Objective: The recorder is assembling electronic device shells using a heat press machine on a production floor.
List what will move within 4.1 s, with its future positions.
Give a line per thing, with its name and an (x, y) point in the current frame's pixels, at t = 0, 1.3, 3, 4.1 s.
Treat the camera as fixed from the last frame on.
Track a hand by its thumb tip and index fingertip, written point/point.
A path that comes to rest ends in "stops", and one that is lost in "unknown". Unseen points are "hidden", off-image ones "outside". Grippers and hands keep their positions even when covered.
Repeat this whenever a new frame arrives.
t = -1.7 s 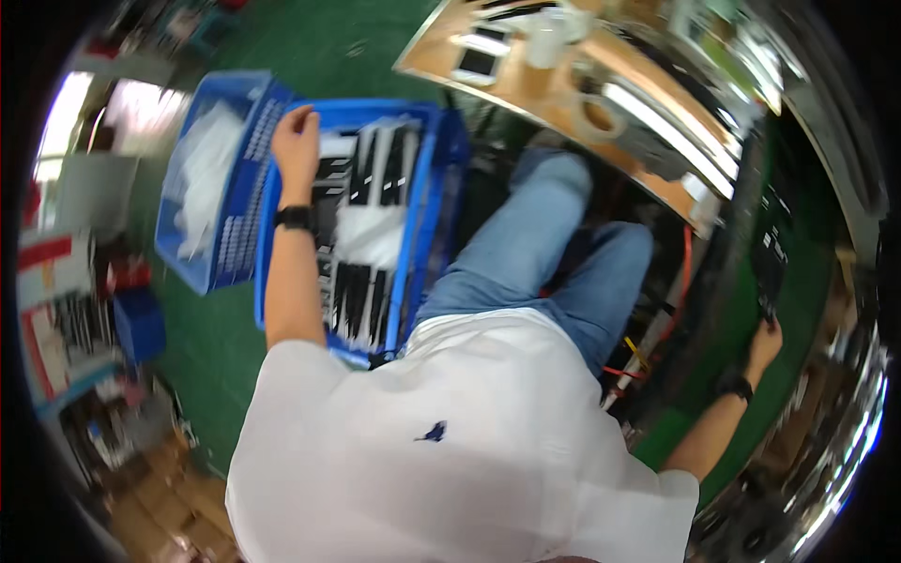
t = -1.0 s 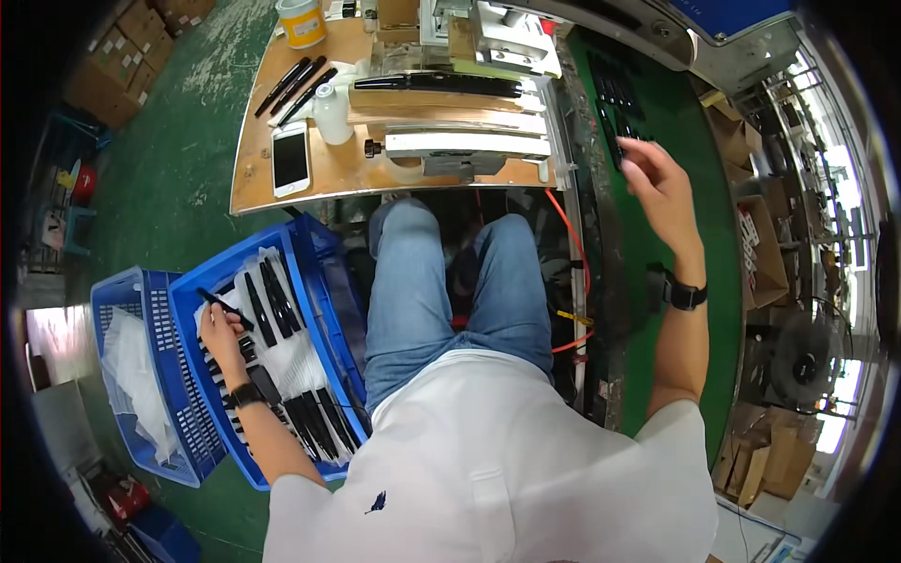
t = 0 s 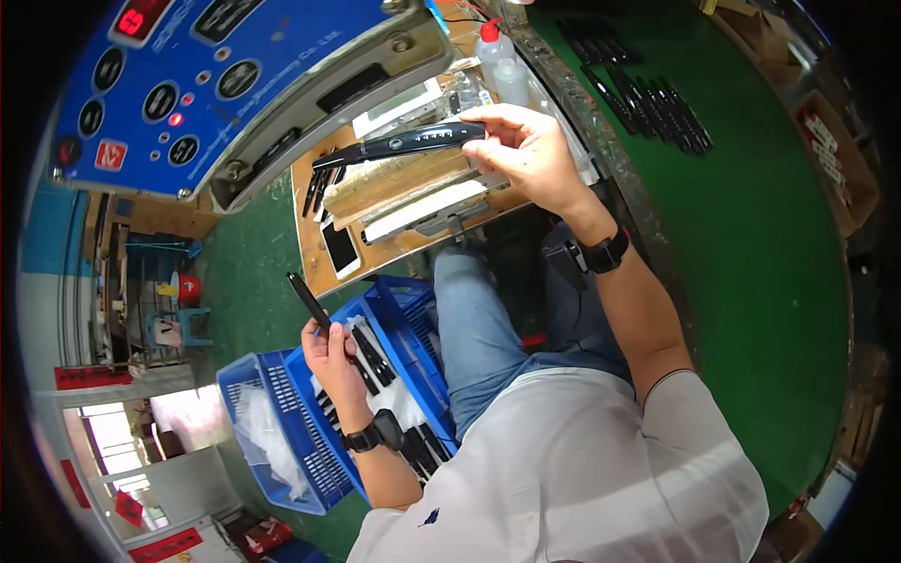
glossy black plastic shell: (405, 142) (407, 144) (410, 137) (663, 30)
glossy black plastic shell: (310, 304) (356, 282) (348, 252) (383, 165)
left hand: (335, 323)/(325, 314) (367, 305)/(354, 292) (343, 276)/(333, 255) unknown
right hand: (469, 148)/(461, 122) (473, 154)/(468, 123) (476, 154)/(473, 122) (671, 112)/(649, 100)

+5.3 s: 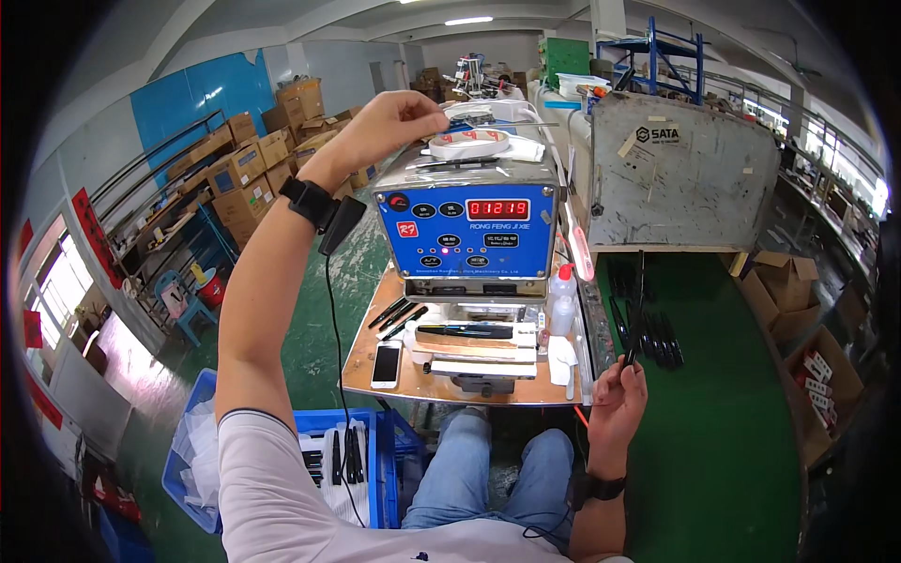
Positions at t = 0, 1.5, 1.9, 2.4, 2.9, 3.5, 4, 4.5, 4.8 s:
glossy black plastic shell: (636, 310) (437, 381) (439, 378) (443, 364) (443, 378) (435, 386) (412, 427) (422, 426) (424, 425)
blue LED circuit board with battery: (459, 125) (439, 414) (447, 423) (435, 405) (445, 406) (441, 409) hidden hidden hidden
left hand: (441, 124)/(439, 122) (422, 419)/(434, 403) (433, 435)/(429, 405) (440, 420)/(436, 402) (456, 427)/(445, 413) (447, 425)/(441, 412) (434, 443)/(430, 423) (437, 438)/(438, 418) (436, 436)/(442, 416)
right hand: (633, 365)/(624, 361) (483, 412)/(480, 392) (482, 413)/(479, 399) (480, 409)/(474, 398) (478, 424)/(468, 419) (468, 436)/(471, 423) stops

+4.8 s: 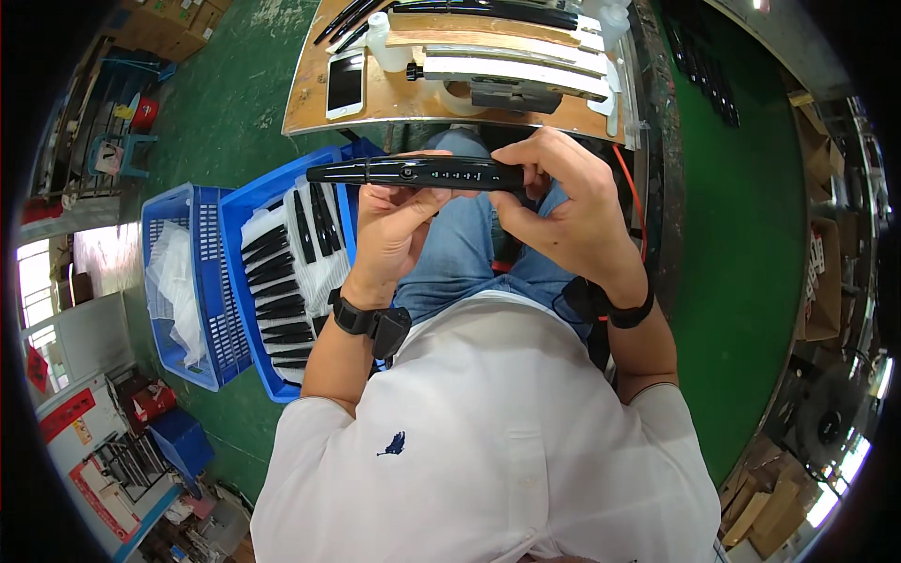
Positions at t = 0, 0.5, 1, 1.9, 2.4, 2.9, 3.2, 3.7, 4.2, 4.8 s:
glossy black plastic shell: (420, 172) (425, 176) (423, 180) (463, 163) (500, 161) (505, 204) (517, 222) (509, 234) (475, 217) (456, 207)
left hand: (441, 188)/(448, 152) (448, 196)/(454, 163) (453, 202)/(456, 166) (429, 169)/(455, 156) (463, 176)/(485, 142) (470, 188)/(488, 196) (499, 198)/(517, 205) (499, 218)/(518, 203) (461, 198)/(472, 192) (437, 187)/(455, 174)
right hand: (503, 200)/(500, 159) (510, 197)/(503, 159) (509, 199)/(502, 161) (517, 184)/(511, 137) (540, 179)/(549, 134) (527, 216)/(523, 175) (543, 227)/(533, 194) (529, 241)/(511, 215) (570, 180)/(555, 145) (646, 58)/(639, 58)

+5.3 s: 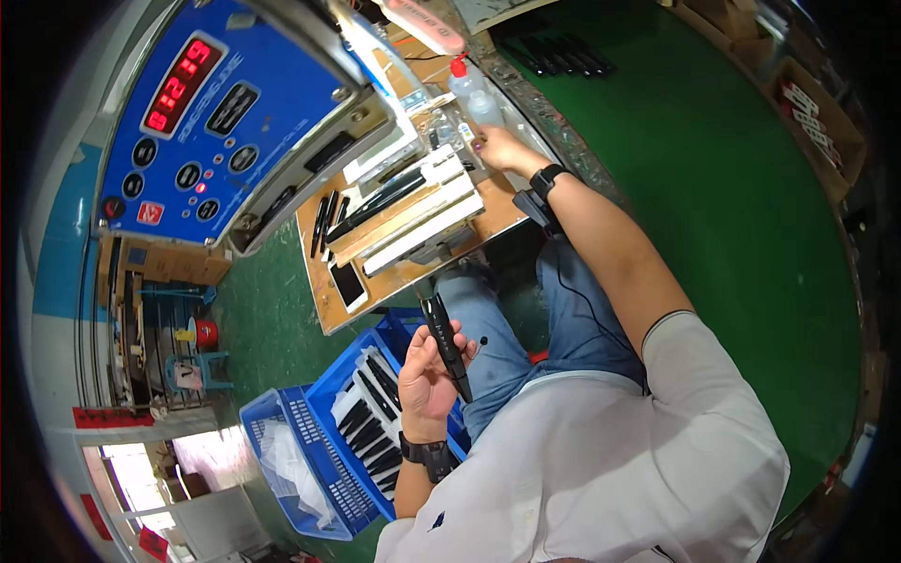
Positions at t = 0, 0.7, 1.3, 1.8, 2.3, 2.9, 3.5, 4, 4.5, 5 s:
glossy black plastic shell: (446, 346) (431, 320) (416, 327) (418, 325) stops
screwdriver with clear and purple handle: (477, 144) (499, 273) (459, 365) stops
left hand: (427, 341)/(432, 329) (406, 314)/(411, 306) (392, 325)/(399, 315) (395, 325)/(403, 310) (396, 325)/(405, 308) (396, 325)/(405, 307) stops
right hand: (475, 146)/(477, 135) (492, 278)/(493, 243) (447, 364)/(435, 351) (443, 366)/(427, 353) stops

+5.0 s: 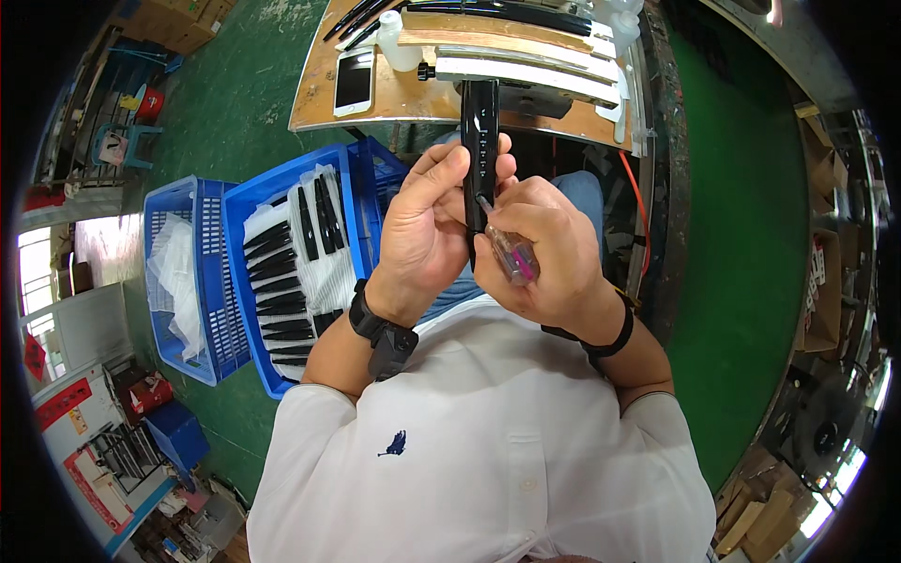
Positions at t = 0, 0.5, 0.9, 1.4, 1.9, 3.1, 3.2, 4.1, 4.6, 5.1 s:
glossy black plastic shell: (479, 173) (477, 173) (479, 174) (477, 175) (470, 176) (473, 176) (473, 176) (424, 203) (455, 202) (471, 249)
screwdriver with clear and purple handle: (507, 249) (506, 247) (509, 250) (505, 248) (496, 258) (496, 265) (496, 265) (612, 48) hidden hidden

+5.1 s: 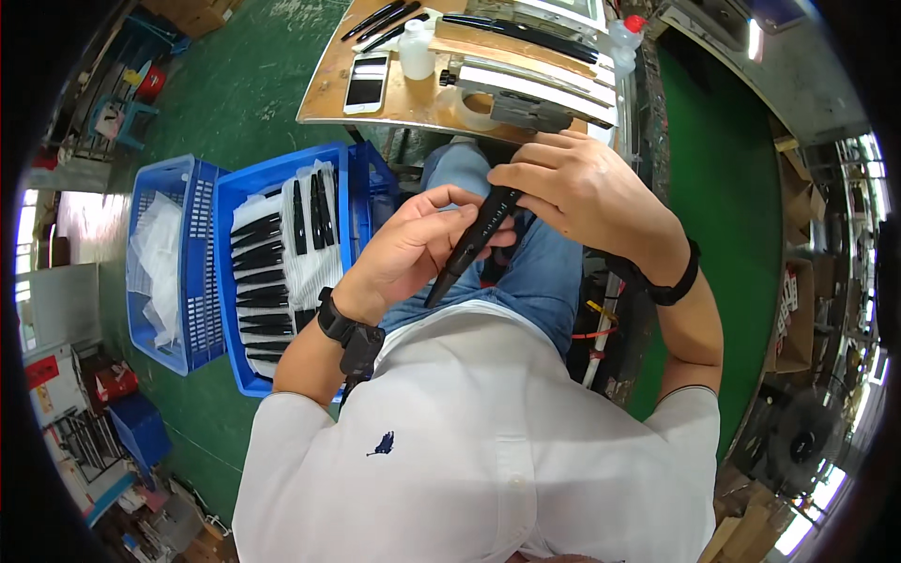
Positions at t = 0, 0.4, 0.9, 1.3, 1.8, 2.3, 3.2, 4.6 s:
glossy black plastic shell: (474, 241) (580, 233) (774, 237) (767, 227) (754, 223) (704, 225) (701, 157) (715, 83)
blue LED circuit board with battery: hidden (466, 203) (456, 167) (459, 166) (446, 157) hidden hidden hidden
left hand: (471, 204)/(487, 200) (457, 209)/(475, 189) (440, 208)/(460, 144) (442, 209)/(458, 140) (428, 205)/(438, 129) unknown
right hand: (532, 200)/(498, 176) (620, 212)/(611, 163) (731, 255)/(739, 216) (728, 250)/(735, 211) (719, 247)/(727, 210) (705, 258)/(722, 230) (703, 188)/(713, 195) unknown

